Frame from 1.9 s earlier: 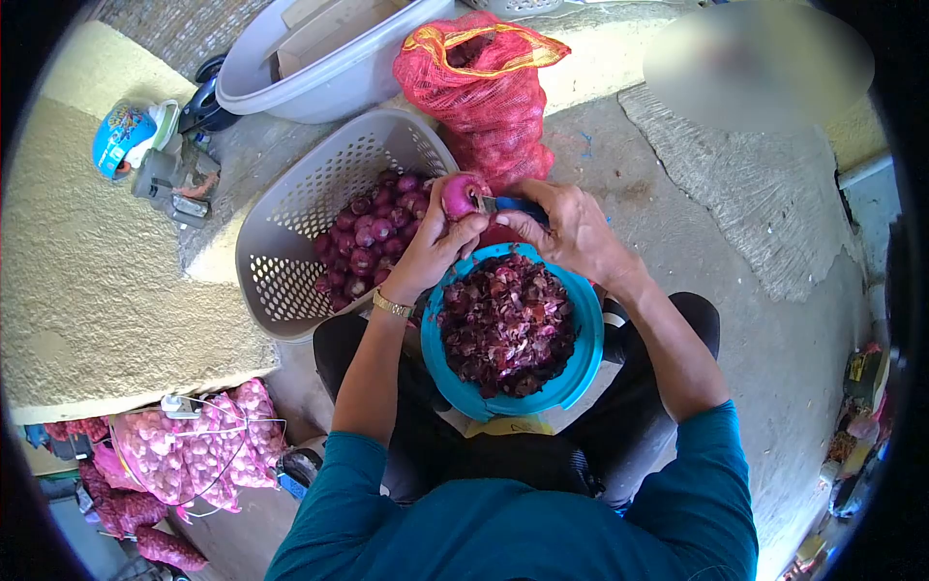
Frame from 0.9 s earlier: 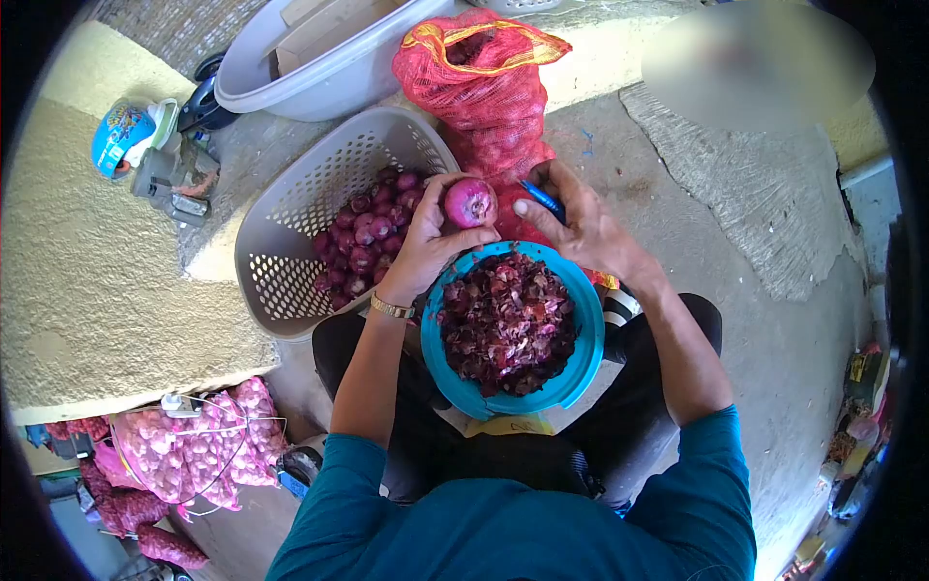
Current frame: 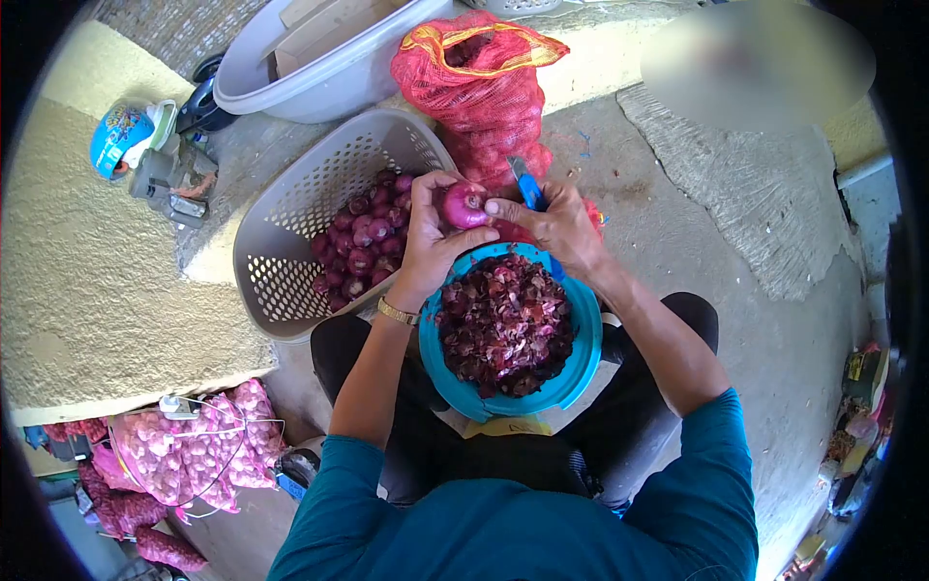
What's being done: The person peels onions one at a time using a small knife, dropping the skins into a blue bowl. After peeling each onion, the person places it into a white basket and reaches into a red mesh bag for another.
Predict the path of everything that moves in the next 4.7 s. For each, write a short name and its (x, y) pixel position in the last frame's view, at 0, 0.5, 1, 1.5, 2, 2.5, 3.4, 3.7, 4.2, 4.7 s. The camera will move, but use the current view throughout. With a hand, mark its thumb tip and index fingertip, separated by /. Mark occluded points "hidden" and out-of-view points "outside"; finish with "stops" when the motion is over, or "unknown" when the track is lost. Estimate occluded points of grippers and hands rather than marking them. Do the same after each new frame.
small blue-handled knife: (533, 195) (535, 214) (529, 195) (533, 196) (527, 193) (532, 180) (528, 188) (550, 187) (560, 185) (544, 186)
larger red onion: (464, 205) (426, 178) (477, 194) (472, 195) (460, 201) (459, 201) (483, 217) (461, 202) (484, 207) (463, 260)
left hand: (495, 233)/(460, 183) (428, 186)/(422, 156) (484, 219)/(467, 162) (478, 209)/(472, 167) (433, 187)/(473, 169) (435, 189)/(466, 163) (503, 242)/(498, 188) (484, 229)/(466, 162) (468, 208)/(499, 191) (466, 247)/(486, 233)
right hand: (490, 205)/(500, 212) (506, 240)/(511, 243) (491, 186)/(505, 206) (499, 184)/(505, 208) (481, 196)/(481, 184) (494, 175)/(502, 182) (490, 191)/(497, 189) (512, 200)/(513, 194) (512, 201)/(517, 180) (515, 188)/(527, 195)

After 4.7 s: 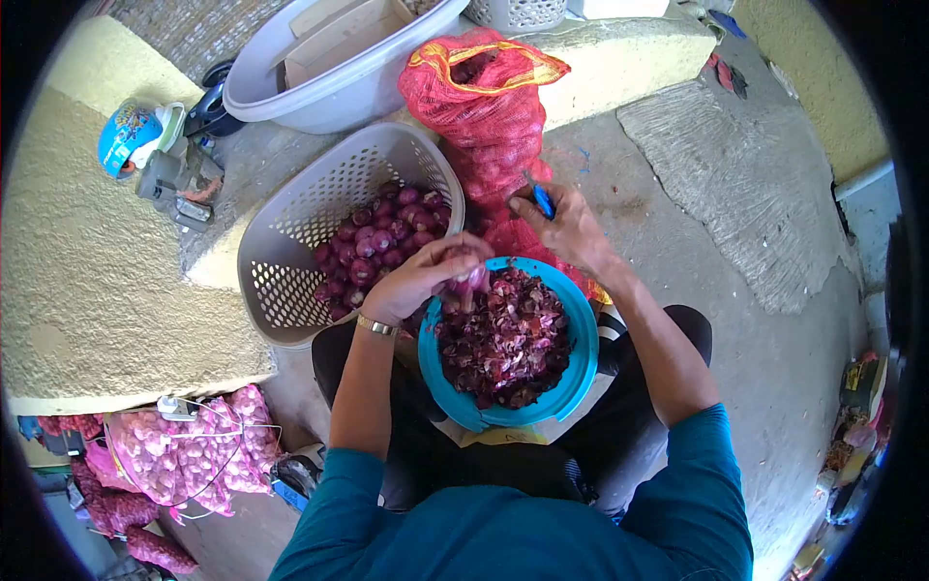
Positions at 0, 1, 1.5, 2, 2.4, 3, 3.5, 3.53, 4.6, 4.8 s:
small blue-handled knife: (543, 202) (540, 245) (563, 229) (555, 195) (518, 226) (550, 232) (537, 254) (535, 251) (507, 238) (508, 240)
smaller red onion: hidden hidden hidden (448, 142) (470, 215) (475, 224) (468, 216) (470, 216) (473, 226) (472, 225)
left hand: (467, 259)/(487, 246) (472, 95)/(474, 91) (476, 102)/(479, 94) (439, 157)/(441, 125) (446, 215)/(470, 194) (487, 238)/(477, 201) (472, 230)/(464, 195) (472, 228)/(466, 197) (472, 232)/(473, 211) (477, 229)/(472, 212)
right hand: (515, 204)/(527, 210) (528, 256)/(535, 231) (547, 242)/(555, 220) (549, 204)/(554, 211) (512, 233)/(506, 218) (506, 238)/(511, 229) (510, 270)/(520, 239) (515, 259)/(524, 236) (494, 245)/(497, 217) (492, 251)/(501, 252)

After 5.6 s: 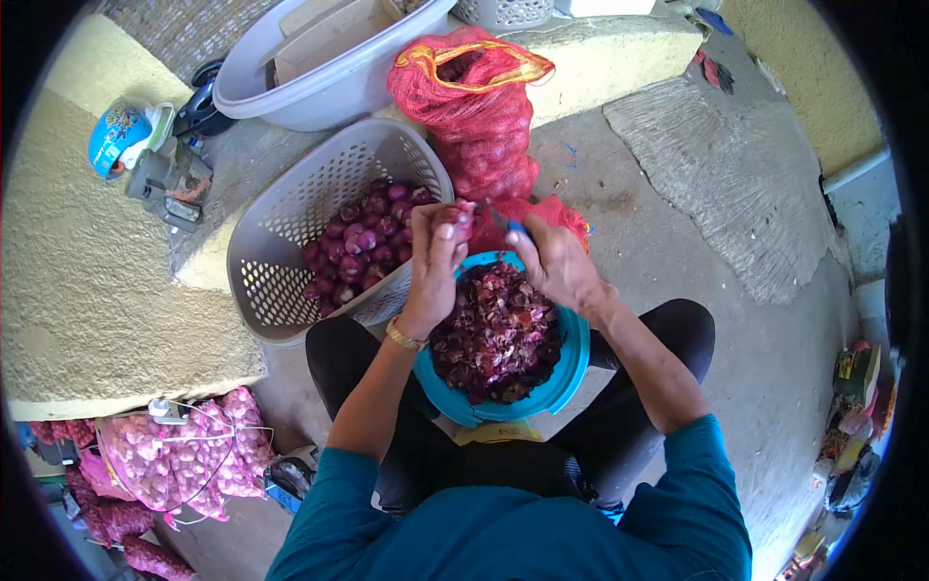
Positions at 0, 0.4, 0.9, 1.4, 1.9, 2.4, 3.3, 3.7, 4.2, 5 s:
small blue-handled knife: (515, 229) (531, 229) (543, 215) (546, 211) (573, 201) (544, 237) (510, 229) (508, 236) (502, 246) (492, 255)
smaller red onion: (454, 224) (472, 232) (484, 231) (486, 228) (467, 223) (456, 213) (468, 238) (477, 243) (480, 248) (460, 232)
left hand: (445, 219)/(452, 212) (458, 225)/(472, 218) (486, 237)/(486, 208) (486, 236)/(475, 201) (455, 218)/(473, 198) (433, 217)/(450, 190) (433, 204)/(472, 229) (449, 206)/(478, 226) (462, 208)/(488, 234) (435, 205)/(469, 222)
right hand: (507, 237)/(527, 237) (493, 235)/(493, 213) (503, 216)/(502, 225) (509, 215)/(505, 219) (531, 205)/(533, 209) (508, 270)/(515, 263) (480, 243)/(502, 229) (467, 274)/(502, 238) (466, 272)/(498, 237) (464, 272)/(495, 256)

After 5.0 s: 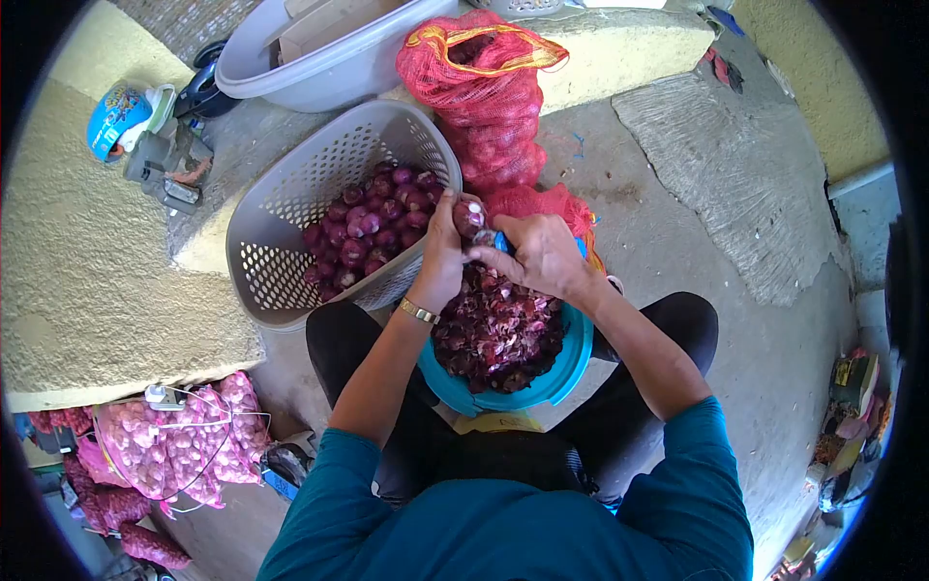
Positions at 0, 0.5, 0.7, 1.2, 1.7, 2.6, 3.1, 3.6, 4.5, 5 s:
small blue-handled knife: (502, 241) (516, 283) (518, 270) (546, 207) (528, 268) (540, 230) (536, 255) (547, 224) (523, 214) (525, 213)
smaller red onion: (469, 216) (457, 197) (469, 198) (490, 209) (465, 186) (482, 203) (474, 198) (488, 213) (483, 207) (489, 217)
left hand: (444, 189)/(478, 207) (429, 176)/(472, 185) (445, 183)/(475, 187) (475, 196)/(496, 191) (446, 185)/(465, 170) (470, 208)/(479, 177) (464, 207)/(470, 169) (485, 231)/(487, 192) (476, 222)/(480, 184) (482, 221)/(489, 188)
right hand: (473, 258)/(505, 242) (503, 315)/(519, 276) (508, 305)/(517, 278) (514, 207)/(512, 194) (527, 288)/(511, 273) (523, 235)/(513, 216) (516, 288)/(506, 260) (505, 230)/(512, 214) (520, 206)/(531, 211) (515, 211)/(528, 216)

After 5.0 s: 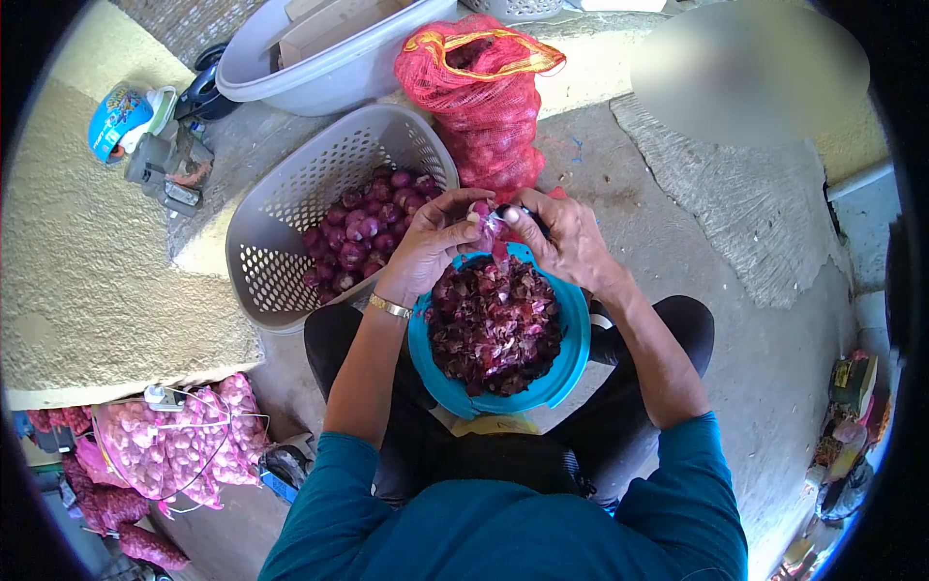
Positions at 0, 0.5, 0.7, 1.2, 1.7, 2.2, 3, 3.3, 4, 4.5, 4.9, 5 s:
small blue-handled knife: (520, 216) (521, 217) (522, 218) (519, 263) (527, 214) (522, 223) (523, 219) (522, 218) (523, 214) (518, 211) stops
smaller red onion: (485, 221) (485, 221) (486, 222) (467, 208) (485, 218) (481, 220) (476, 212) stops
left hand: (478, 225)/(485, 192) (478, 228)/(489, 198) (479, 227)/(487, 202) (460, 207)/(467, 188) (469, 218)/(483, 202) (470, 221)/(481, 197) (472, 228)/(471, 189) (482, 237)/(471, 191) (486, 234)/(471, 192) (457, 205)/(471, 186) stops
right hand: (510, 215)/(523, 220) (500, 224)/(514, 219) (500, 223)/(514, 222) (497, 279)/(517, 260) (502, 237)/(527, 210) (498, 232)/(525, 226) (501, 237)/(526, 218) (498, 237)/(523, 217) (499, 231)/(516, 216) (492, 230)/(514, 203) stops

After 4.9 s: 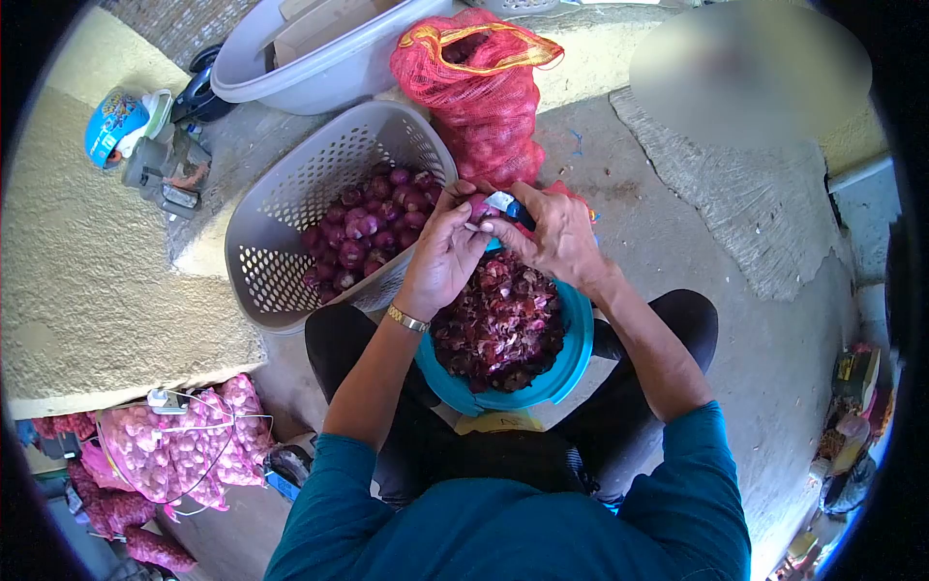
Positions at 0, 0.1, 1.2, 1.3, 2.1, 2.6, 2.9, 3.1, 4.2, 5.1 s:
small blue-handled knife: (514, 208) (516, 206) (525, 209) (524, 212) (505, 213) (510, 210) (512, 208) (521, 207) (550, 200) (531, 200)
smaller red onion: (480, 208) (480, 209) (468, 198) (470, 201) (446, 199) (447, 199) (444, 197) (451, 198) (468, 189) (467, 193)
left hand: (461, 205)/(471, 185) (457, 206)/(471, 183) (467, 211)/(462, 177) (471, 214)/(464, 179) (461, 233)/(439, 180) (462, 229)/(439, 179) (464, 228)/(435, 178) (471, 224)/(449, 182) (476, 209)/(464, 168) (480, 208)/(448, 182)
right hand: (487, 230)/(508, 199) (488, 228)/(508, 198) (481, 208)/(488, 198) (478, 205)/(481, 198) (461, 200)/(454, 194) (470, 199)/(464, 196) (468, 195)/(464, 187) (474, 193)/(474, 201) (514, 177)/(510, 182) (490, 187)/(486, 187)

